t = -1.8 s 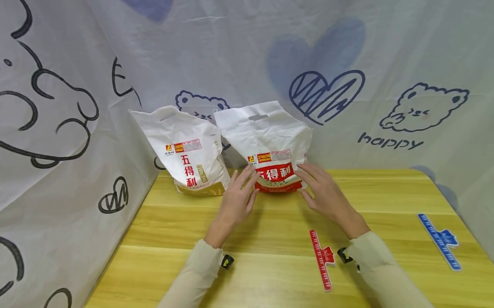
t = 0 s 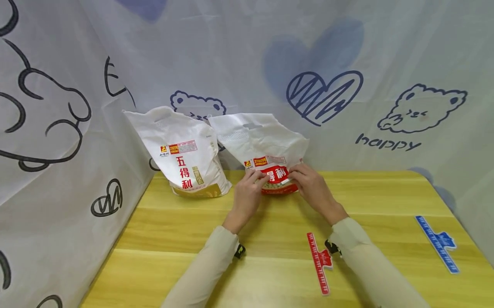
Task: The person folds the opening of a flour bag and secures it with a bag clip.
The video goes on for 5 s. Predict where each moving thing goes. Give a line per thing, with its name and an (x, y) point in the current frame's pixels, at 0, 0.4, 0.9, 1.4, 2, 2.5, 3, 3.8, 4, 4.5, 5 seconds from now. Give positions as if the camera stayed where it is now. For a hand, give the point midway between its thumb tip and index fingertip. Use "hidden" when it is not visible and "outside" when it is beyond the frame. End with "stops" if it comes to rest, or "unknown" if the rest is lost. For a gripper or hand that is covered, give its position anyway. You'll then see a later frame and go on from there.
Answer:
white flour bag with red label: (268, 154) (267, 155) (267, 157) (267, 158) (268, 166) (268, 174) (271, 183) (272, 191) (272, 191) stops
left hand: (261, 177) (262, 177) (263, 180) (262, 182) (263, 191) (263, 199) (266, 209) (268, 217) (268, 219) (268, 221) (268, 223)
right hand: (285, 177) (286, 179) (286, 179) (286, 182) (288, 190) (289, 200) (293, 213) (300, 219) (300, 220) stops

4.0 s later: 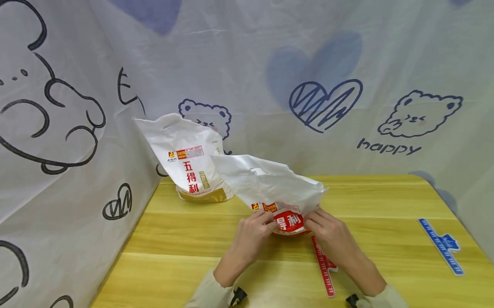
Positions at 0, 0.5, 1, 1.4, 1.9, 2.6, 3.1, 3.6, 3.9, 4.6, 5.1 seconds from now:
left hand: (273, 221) (273, 223) (273, 225) (272, 225) (273, 225) (284, 214) (274, 187) (271, 158) (276, 162) (270, 165) (277, 171)
right hand: (305, 221) (303, 223) (303, 225) (302, 226) (303, 223) (319, 202) (325, 187) (321, 185) (320, 186) (323, 188) (318, 191)

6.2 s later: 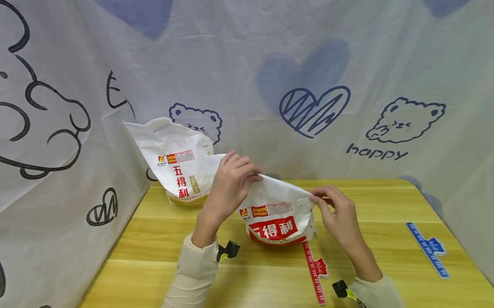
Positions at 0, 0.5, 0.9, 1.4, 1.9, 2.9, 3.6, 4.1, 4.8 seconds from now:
right hand: (306, 194) (307, 194) (313, 202) (317, 220) (318, 229) (311, 242) (308, 255) (310, 258) (313, 256)

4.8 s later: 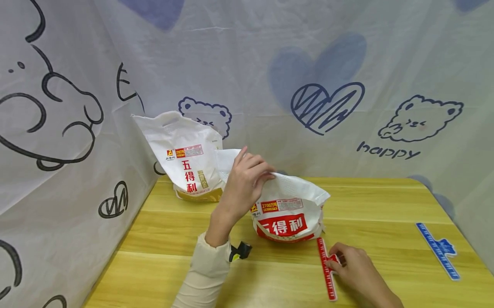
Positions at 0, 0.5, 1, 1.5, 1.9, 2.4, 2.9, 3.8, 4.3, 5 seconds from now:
red bag clip: (328, 268) (339, 267) (346, 261) (345, 245) (351, 234) (360, 226) (360, 219) (365, 201) (362, 193) (361, 182)
right hand: (321, 254) (328, 249) (334, 244) (337, 235) (343, 226) (349, 213) (350, 207) (362, 189) (363, 185) (361, 179)

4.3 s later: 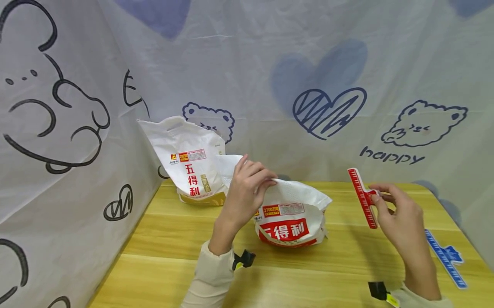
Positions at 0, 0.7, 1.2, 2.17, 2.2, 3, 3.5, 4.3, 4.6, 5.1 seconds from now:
red bag clip: (364, 198) (362, 187) (358, 185) (350, 178) (350, 178) (334, 175) (327, 180) (314, 186) (311, 187) (303, 189)
left hand: (273, 180) (274, 178) (274, 178) (274, 178) (274, 178) (273, 174) (272, 174) (272, 173) stops
right hand: (365, 189) (363, 183) (359, 182) (351, 174) (351, 174) (338, 172) (332, 174) (318, 177) (313, 178) (304, 181)

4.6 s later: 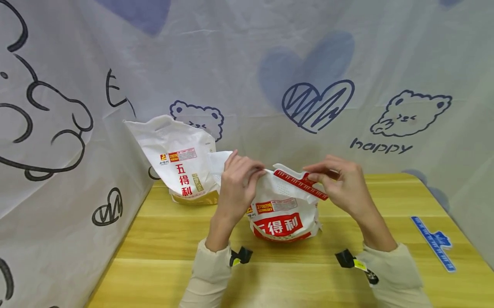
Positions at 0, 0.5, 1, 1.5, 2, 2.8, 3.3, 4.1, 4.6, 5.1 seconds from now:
red bag clip: (302, 182) (294, 184) stops
left hand: (263, 169) (261, 167) (264, 166) (266, 165) (266, 166) (264, 169) (256, 174) (262, 204) (275, 227) (274, 226)
right hand: (303, 173) (295, 176) (294, 179) (293, 179) (293, 180) (294, 178) (299, 183) (300, 211) (297, 226) (297, 226)

